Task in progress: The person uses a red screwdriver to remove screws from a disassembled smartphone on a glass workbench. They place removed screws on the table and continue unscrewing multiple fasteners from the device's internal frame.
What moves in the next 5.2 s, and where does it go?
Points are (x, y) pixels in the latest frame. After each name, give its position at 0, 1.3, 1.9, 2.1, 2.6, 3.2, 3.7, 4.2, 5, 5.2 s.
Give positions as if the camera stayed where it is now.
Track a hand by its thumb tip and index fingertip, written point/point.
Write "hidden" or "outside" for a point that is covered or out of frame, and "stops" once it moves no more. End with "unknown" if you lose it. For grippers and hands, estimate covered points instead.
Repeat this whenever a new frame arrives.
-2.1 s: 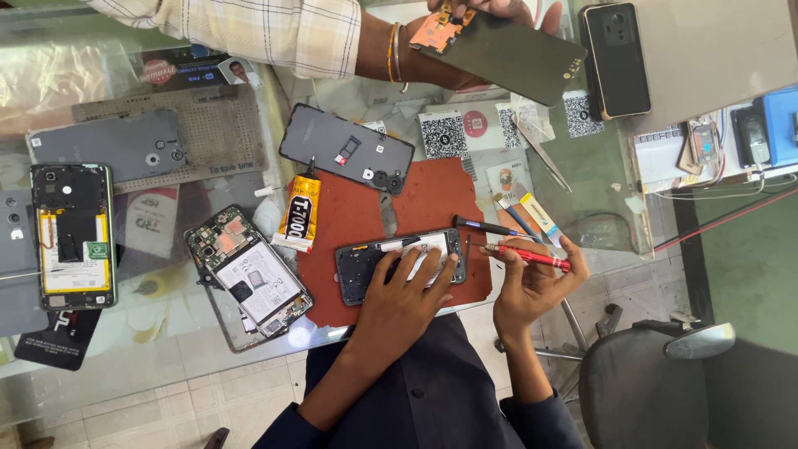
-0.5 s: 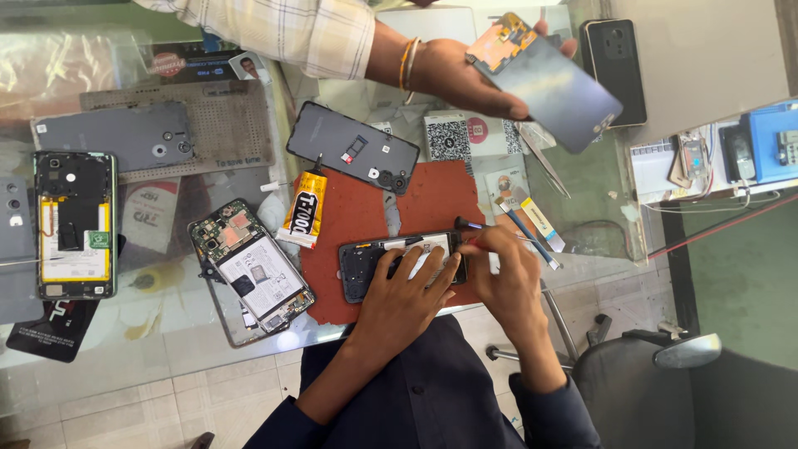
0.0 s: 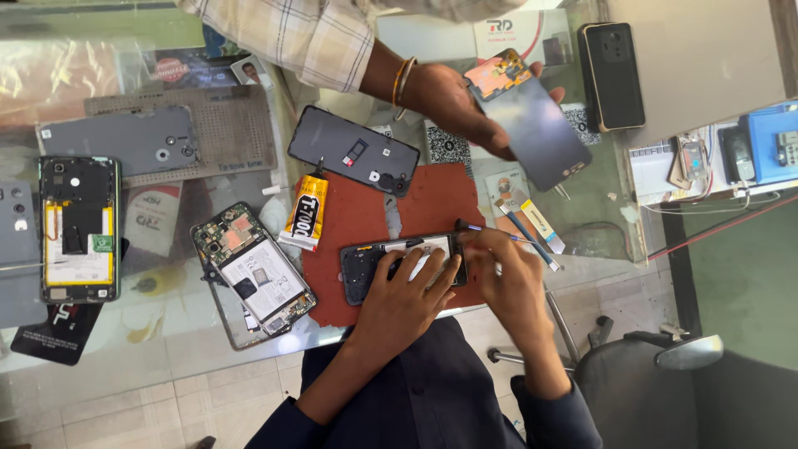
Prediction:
red precision screwdriver: (473, 246) hidden hidden hidden hidden (419, 140) (420, 140) (422, 140) (454, 201) (448, 232)
left hand: (451, 297)/(454, 256) (481, 278)/(477, 250) (485, 283)/(484, 253) (482, 283)/(483, 251) (466, 284)/(466, 250) (381, 302)/(361, 271) (381, 300)/(358, 270) (382, 301)/(358, 272) (385, 304)/(360, 272) (376, 304)/(351, 283)
right hand: (473, 248)/(475, 235) (500, 253)/(490, 238) (505, 247)/(502, 233) (507, 253)/(497, 241) (482, 242)/(481, 226) (420, 141)/(431, 137) (419, 139)/(430, 135) (421, 141)/(433, 133) (444, 203)/(473, 198) (437, 240)/(468, 228)

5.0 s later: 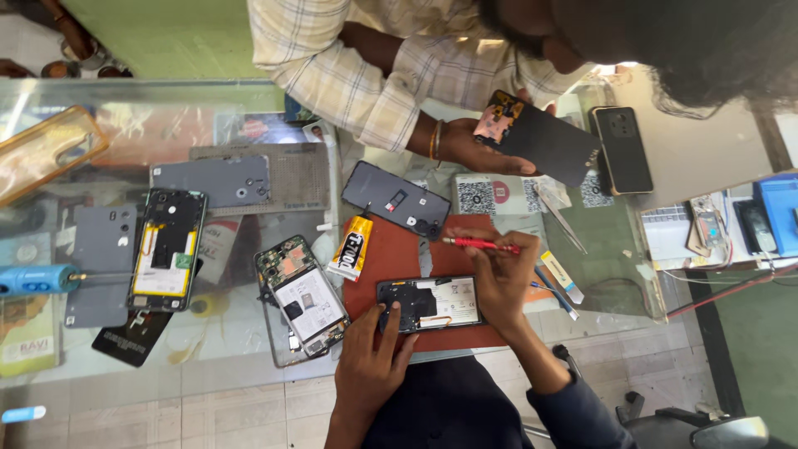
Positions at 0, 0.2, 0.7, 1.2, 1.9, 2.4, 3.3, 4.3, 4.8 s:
red precision screwdriver: (481, 244) (475, 272) (437, 295) (432, 294) (435, 294) (435, 294) (436, 291) (433, 301) (413, 305)
left hand: (415, 336)/(395, 304) (406, 336)/(387, 313) (372, 338)/(374, 323) (380, 337)/(382, 318) (394, 327)/(382, 308) (393, 325)/(380, 310) stops
right hand: (472, 246)/(498, 243) (465, 278)/(493, 269) (427, 302)/(448, 288) (425, 300)/(443, 287) (427, 299)/(445, 286) (427, 299)/(446, 285) (427, 298)/(445, 285) (424, 304)/(443, 294) (409, 308)/(419, 290)

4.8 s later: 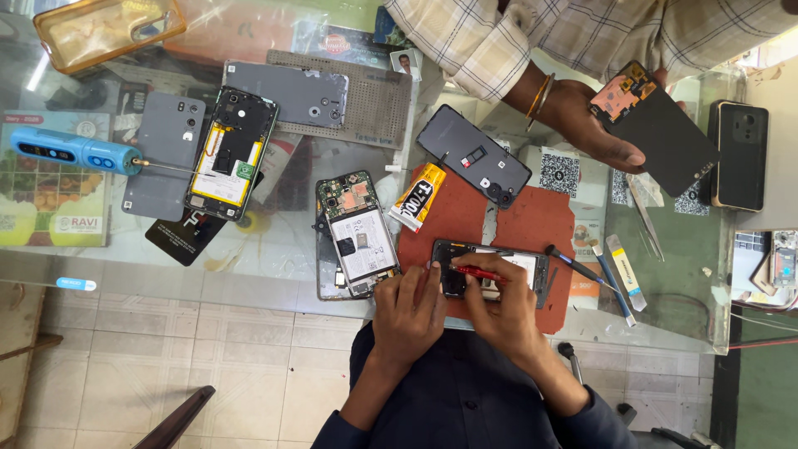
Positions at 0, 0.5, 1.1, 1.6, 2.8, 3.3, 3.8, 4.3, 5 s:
red precision screwdriver: (475, 272) (456, 262) hidden hidden (553, 153) (562, 156) (563, 154) (576, 159) (577, 178)
left hand: (437, 288)/(435, 266) (421, 286)/(417, 264) (426, 290)/(424, 267) (429, 291)/(432, 270) (437, 289)/(436, 267) (439, 287)/(436, 266) (459, 284)/(453, 256) (517, 233)/(500, 186) (517, 183)/(517, 172)
right hand: (469, 274)/(488, 258) (444, 270)/(461, 248) (450, 285)/(436, 267) (444, 272)/(445, 256) (542, 148)/(557, 134) (544, 152)/(566, 138) (545, 146)/(573, 132) (556, 154)/(587, 140) (556, 178)/(587, 166)

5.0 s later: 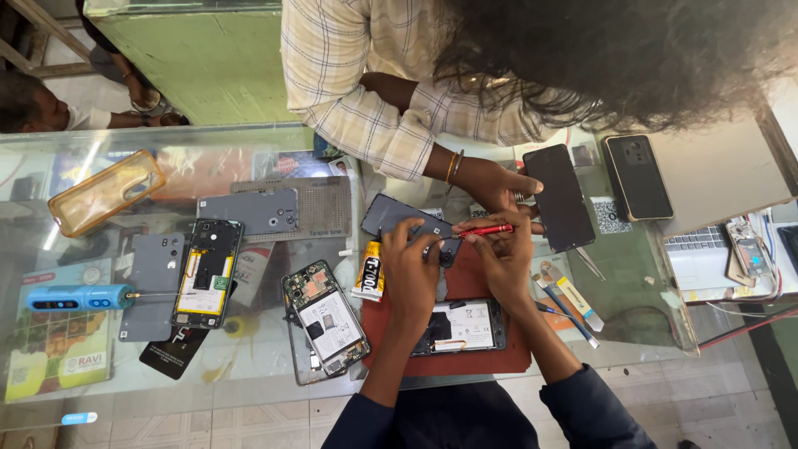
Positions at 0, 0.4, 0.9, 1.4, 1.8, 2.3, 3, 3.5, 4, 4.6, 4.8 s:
red precision screwdriver: (486, 231) (499, 229) (490, 299) (473, 323) (454, 344) (435, 349) (435, 339) (432, 338) (425, 336) (417, 334) (417, 334)
left hand: (441, 246)/(438, 237) (438, 240)/(436, 235) (441, 309)/(438, 299) (429, 329)/(423, 321) (418, 343)/(413, 336) (410, 349)/(407, 343) (401, 357)/(409, 338) (398, 358)/(408, 338) (391, 350)/(392, 329) (413, 370)/(404, 350) (421, 370)/(411, 352)
right hand: (471, 235)/(491, 220) (483, 230)/(507, 219) (477, 304)/(501, 282) (460, 327)/(479, 302) (450, 340)/(455, 328) (436, 347)/(434, 343) (433, 338)/(435, 322) (430, 339)/(433, 323) (431, 349)/(414, 338) (413, 344)/(413, 329) (410, 350)/(411, 338)

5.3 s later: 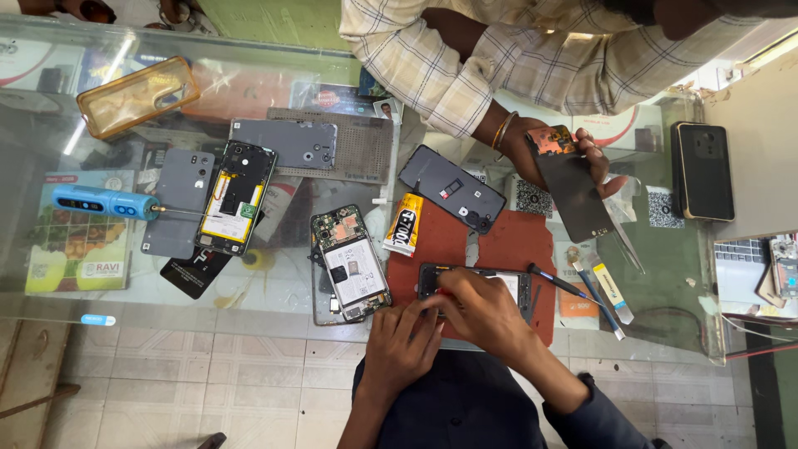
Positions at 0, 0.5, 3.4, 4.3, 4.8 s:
red precision screwdriver: (443, 292) (437, 295) hidden (491, 279) (486, 279)
left hand: (439, 327)/(433, 306) (441, 324)/(432, 300) (407, 281)/(402, 279) (435, 319)/(425, 297) (435, 318)/(427, 297)

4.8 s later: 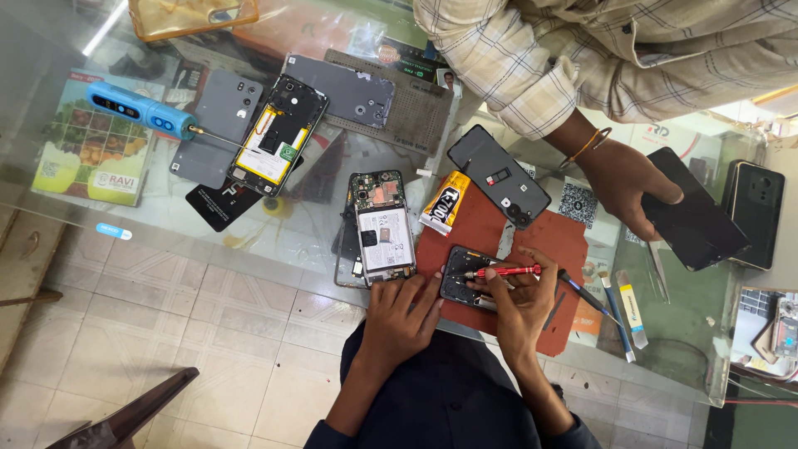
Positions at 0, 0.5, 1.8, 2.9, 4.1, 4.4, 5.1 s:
red precision screwdriver: (504, 272) (507, 272) (447, 272) (459, 276) (577, 195) (569, 183) (557, 218)
right hand: (492, 271)/(519, 249) (495, 270)/(522, 248) (455, 292)/(458, 277) (451, 282)/(462, 268) (559, 198)/(588, 191) (557, 186)/(581, 176) (536, 221)/(572, 209)

